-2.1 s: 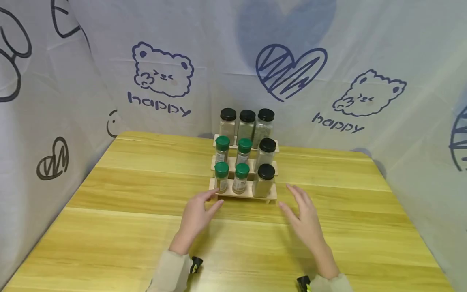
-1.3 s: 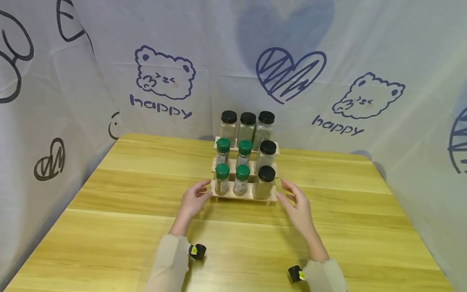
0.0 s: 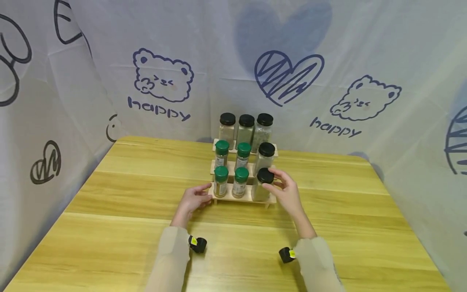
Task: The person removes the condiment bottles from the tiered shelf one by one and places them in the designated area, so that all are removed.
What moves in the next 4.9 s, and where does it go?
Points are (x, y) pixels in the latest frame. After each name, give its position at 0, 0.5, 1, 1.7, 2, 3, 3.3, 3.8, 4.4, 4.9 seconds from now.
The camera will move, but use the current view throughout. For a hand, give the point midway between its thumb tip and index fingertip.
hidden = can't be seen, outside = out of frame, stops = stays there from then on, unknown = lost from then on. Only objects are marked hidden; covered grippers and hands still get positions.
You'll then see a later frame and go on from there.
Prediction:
black-lidded jar of brown spice: (262, 184) (262, 184) (267, 185) (287, 178) (291, 175) (287, 171) stops
right hand: (264, 175) (263, 176) (269, 176) (288, 167) (292, 165) (285, 162) (284, 163) (283, 163) (285, 164) (291, 167)

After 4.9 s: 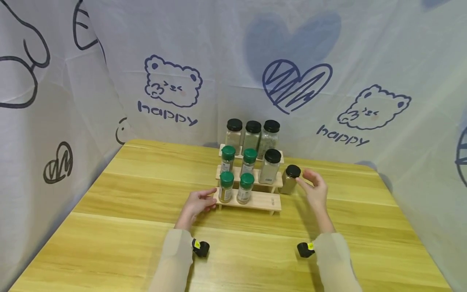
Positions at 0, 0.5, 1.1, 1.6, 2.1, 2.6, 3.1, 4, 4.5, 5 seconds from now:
green-lidded spice bottle: (245, 188) (245, 188) (245, 188) (245, 188) (245, 188) (245, 189) (246, 189) (263, 193) (279, 196) (293, 197)
right hand: (297, 174) (295, 179) (284, 184) (267, 184) (254, 182) (247, 179) (246, 180) (264, 186) (281, 188) (294, 189)

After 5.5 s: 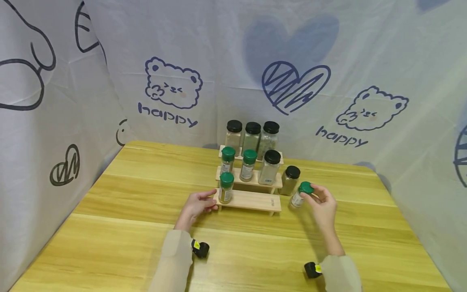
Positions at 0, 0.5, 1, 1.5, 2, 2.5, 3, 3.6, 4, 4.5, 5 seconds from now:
green-lidded spice bottle: (301, 195) (304, 192) (305, 186) (305, 183) stops
right hand: (301, 187) (304, 184) (304, 178) (303, 176) (303, 177) (306, 178) (308, 184) (294, 190) (279, 192) (260, 193) (245, 187)

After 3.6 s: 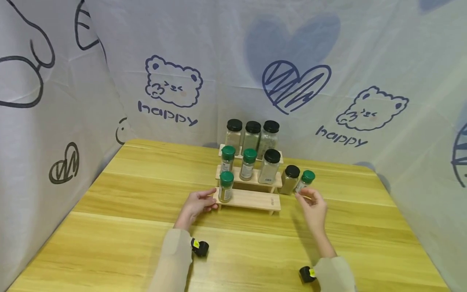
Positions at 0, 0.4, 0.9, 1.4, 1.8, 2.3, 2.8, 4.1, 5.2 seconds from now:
green-lidded spice bottle: (225, 187) (225, 187) (225, 187) (225, 187) (225, 187) (226, 187) (226, 187) (254, 190) (295, 191)
right hand: (294, 189) (278, 191) (260, 192) (245, 186) (236, 180) (228, 177) (226, 178) (256, 182) (297, 184)

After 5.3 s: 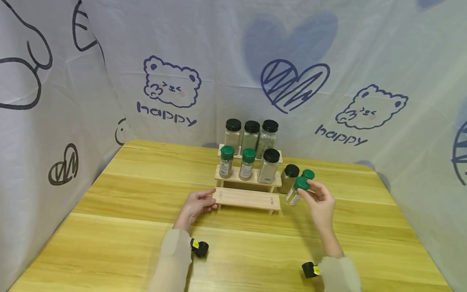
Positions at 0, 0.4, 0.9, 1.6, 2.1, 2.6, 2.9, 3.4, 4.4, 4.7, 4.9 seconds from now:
green-lidded spice bottle: (297, 191) (306, 192) (314, 190) (318, 187) (317, 185) stops
right hand: (299, 184) (307, 185) (315, 184) (319, 179) (318, 177) (319, 177) (320, 178) (322, 181) (304, 183) (296, 181) (289, 179)

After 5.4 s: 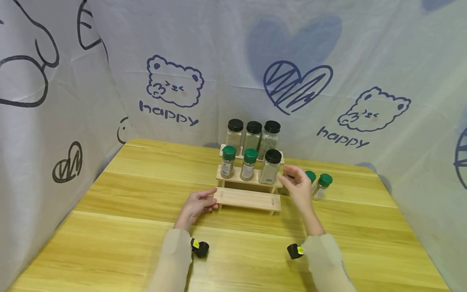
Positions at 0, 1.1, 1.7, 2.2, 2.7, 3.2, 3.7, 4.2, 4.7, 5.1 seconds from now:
black-lidded jar of pale spice: (270, 167) (270, 167) (270, 168) (278, 169) (288, 175) (296, 181) (296, 187) (293, 192) (292, 195) (291, 196)
right hand: (278, 170) (269, 158) (271, 159) (278, 160) (288, 165) (296, 173) (298, 179) (293, 184) (292, 187) (290, 187)

